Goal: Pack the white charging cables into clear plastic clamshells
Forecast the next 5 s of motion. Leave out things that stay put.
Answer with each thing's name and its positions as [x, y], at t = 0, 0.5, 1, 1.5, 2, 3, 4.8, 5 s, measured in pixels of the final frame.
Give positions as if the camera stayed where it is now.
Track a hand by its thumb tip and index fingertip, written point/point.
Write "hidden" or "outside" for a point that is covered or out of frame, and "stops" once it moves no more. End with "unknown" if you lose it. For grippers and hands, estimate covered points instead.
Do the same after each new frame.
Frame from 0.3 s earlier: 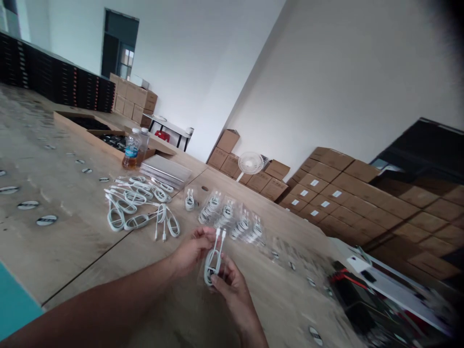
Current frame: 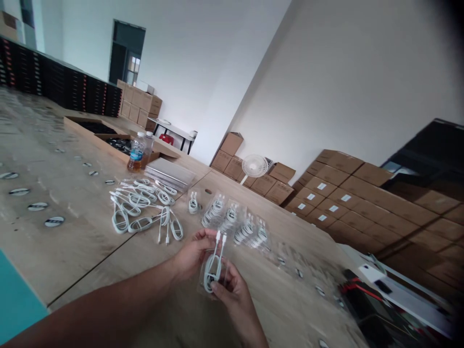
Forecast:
coiled white charging cable: [213, 267] [211, 281] [214, 301] [214, 296] [217, 292] [225, 294] [249, 219] [234, 210]
clear plastic clamshell: [212, 270] [212, 284] [215, 303] [214, 299] [217, 296] [226, 296] [249, 220] [234, 212]
left hand: [218, 243]/[218, 236] [223, 255]/[220, 242] [226, 274]/[223, 245] [226, 268]/[222, 245] [226, 268]/[225, 249] [228, 293]/[225, 279] [218, 287]/[231, 272] [217, 287]/[229, 273]
right hand: [213, 281]/[215, 257] [228, 265]/[225, 255] [232, 264]/[239, 258] [238, 263]/[238, 255] [245, 264]/[244, 256] [249, 265]/[248, 258] [238, 220]/[249, 216] [232, 211]/[242, 208]

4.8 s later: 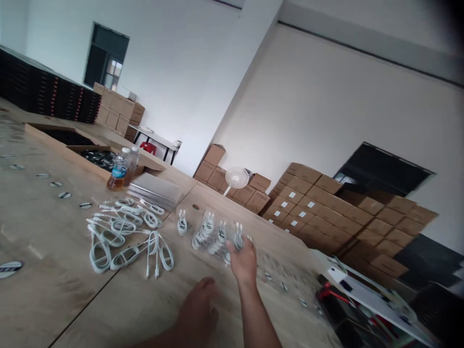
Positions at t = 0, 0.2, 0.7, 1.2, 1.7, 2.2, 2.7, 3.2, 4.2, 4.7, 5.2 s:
coiled white charging cable: [239, 238] [223, 229] stops
clear plastic clamshell: [239, 240] [223, 230] stops
coiled white charging cable: [166, 255] [166, 255] [166, 255] [217, 264] [234, 305] [241, 312] [239, 318] [227, 303] [241, 321] [231, 331] [221, 341]
clear plastic clamshell: outside outside outside outside outside outside outside outside outside [261, 336] [211, 310]
right hand: [229, 241]/[239, 235] [222, 231]/[231, 226] [190, 253]/[188, 251] [215, 264]/[212, 268] [233, 303]/[229, 295] [242, 303]/[241, 314] [250, 301]/[240, 300] [232, 303]/[227, 307] [246, 300]/[238, 291] unknown

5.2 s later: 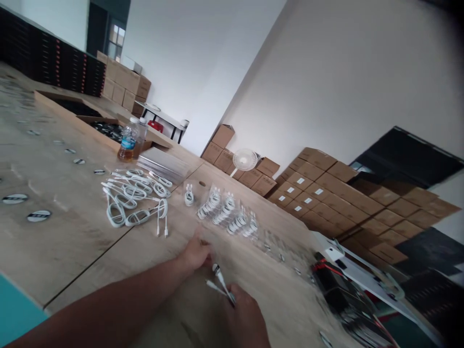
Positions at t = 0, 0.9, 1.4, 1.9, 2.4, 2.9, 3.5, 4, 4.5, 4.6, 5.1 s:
coiled white charging cable: [224, 288] [231, 274] [225, 277] [217, 276] [221, 271] [222, 275] [221, 270] [220, 274] [215, 270] [213, 270] [208, 252]
clear plastic clamshell: [216, 265] [224, 266] [221, 270] [215, 270] [216, 262] [219, 266] [217, 262] [216, 267] [212, 265] [211, 265] [208, 253]
left hand: [217, 249]/[212, 227] [224, 251]/[217, 223] [226, 246]/[219, 243] [216, 241]/[208, 240] [220, 237]/[216, 232] [226, 240]/[224, 240] [225, 235]/[223, 238] [232, 247]/[223, 245] [223, 237]/[217, 240] [223, 237]/[218, 240] [209, 224]/[205, 226]
right hand: [227, 291]/[223, 295] [229, 253]/[226, 266] [222, 253]/[221, 268] [215, 259]/[213, 268] [226, 253]/[225, 255] [225, 255]/[225, 262] [227, 253]/[222, 254] [223, 255]/[221, 265] [218, 254]/[216, 261] [218, 254]/[216, 261] [217, 259]/[216, 258]

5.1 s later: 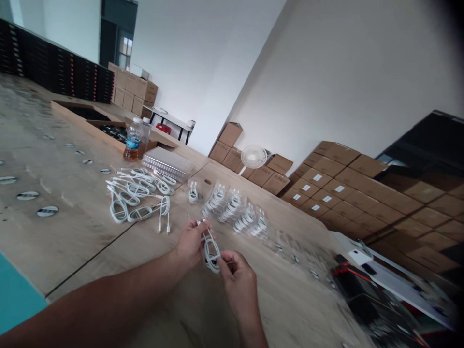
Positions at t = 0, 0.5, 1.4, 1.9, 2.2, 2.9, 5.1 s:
coiled white charging cable: [210, 250] [208, 248] [211, 271] [216, 269] [215, 268] [207, 250] hidden
clear plastic clamshell: [209, 250] [208, 250] [211, 272] [216, 271] [215, 270] [208, 251] hidden
coiled white charging cable: [165, 210] [165, 210] [165, 210] [165, 210] [165, 210] [165, 210] [211, 208]
left hand: [211, 221]/[207, 223] [211, 217]/[207, 222] [228, 240]/[223, 242] [226, 246]/[226, 237] [226, 240]/[227, 236] [214, 225]/[209, 214] [220, 232]/[223, 239]
right hand: [220, 258]/[219, 256] [216, 255]/[216, 246] [214, 260]/[213, 249] [217, 257]/[217, 250] [216, 257]/[216, 252] [215, 256]/[226, 240] [226, 222]/[226, 223]

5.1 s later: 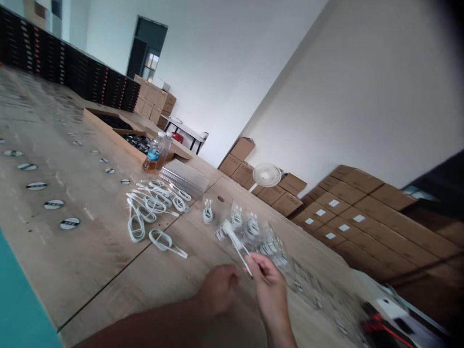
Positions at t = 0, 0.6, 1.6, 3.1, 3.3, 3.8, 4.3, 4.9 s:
coiled white charging cable: [235, 242] [261, 304] [275, 317] [262, 298] [262, 299] [260, 301] [263, 301] [285, 323]
left hand: [238, 266]/[241, 275] [246, 275]/[243, 290] [258, 307]/[258, 314] [245, 283]/[238, 297] [245, 282]/[239, 298] [249, 288]/[238, 302] [251, 292]/[240, 310] [258, 301]/[258, 321]
right hand: [247, 258]/[246, 257] [280, 314]/[275, 311] [283, 303]/[273, 289] [264, 302]/[254, 296] [265, 298]/[266, 292] [272, 303]/[266, 305] [269, 305]/[261, 310] [284, 302]/[273, 294]

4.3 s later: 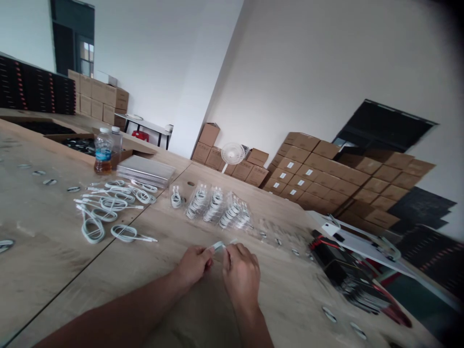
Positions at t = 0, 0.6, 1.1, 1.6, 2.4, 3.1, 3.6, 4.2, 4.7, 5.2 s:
coiled white charging cable: [218, 246] [233, 254] [327, 313] [228, 284] [228, 254] [223, 264] [229, 275] [233, 284] [222, 276] [229, 289]
clear plastic clamshell: [327, 311] [327, 311] [324, 304] [219, 263] [209, 275] [203, 274] [209, 272] [204, 274] stops
left hand: [216, 246]/[210, 263] [220, 250]/[224, 265] [225, 262]/[220, 271] [212, 240]/[202, 233] [214, 244]/[214, 243] [212, 239]/[212, 239] [211, 242]/[212, 239] [212, 249]/[222, 239] [205, 238]/[199, 251] [209, 248]/[216, 244]
right hand: [229, 250]/[225, 257] [238, 242]/[233, 241] [337, 322]/[329, 316] [230, 293]/[226, 287] [223, 251]/[223, 250] [222, 247]/[219, 255] [221, 253]/[222, 260] [222, 261]/[221, 266] [213, 260]/[215, 261] [216, 266]/[215, 273]

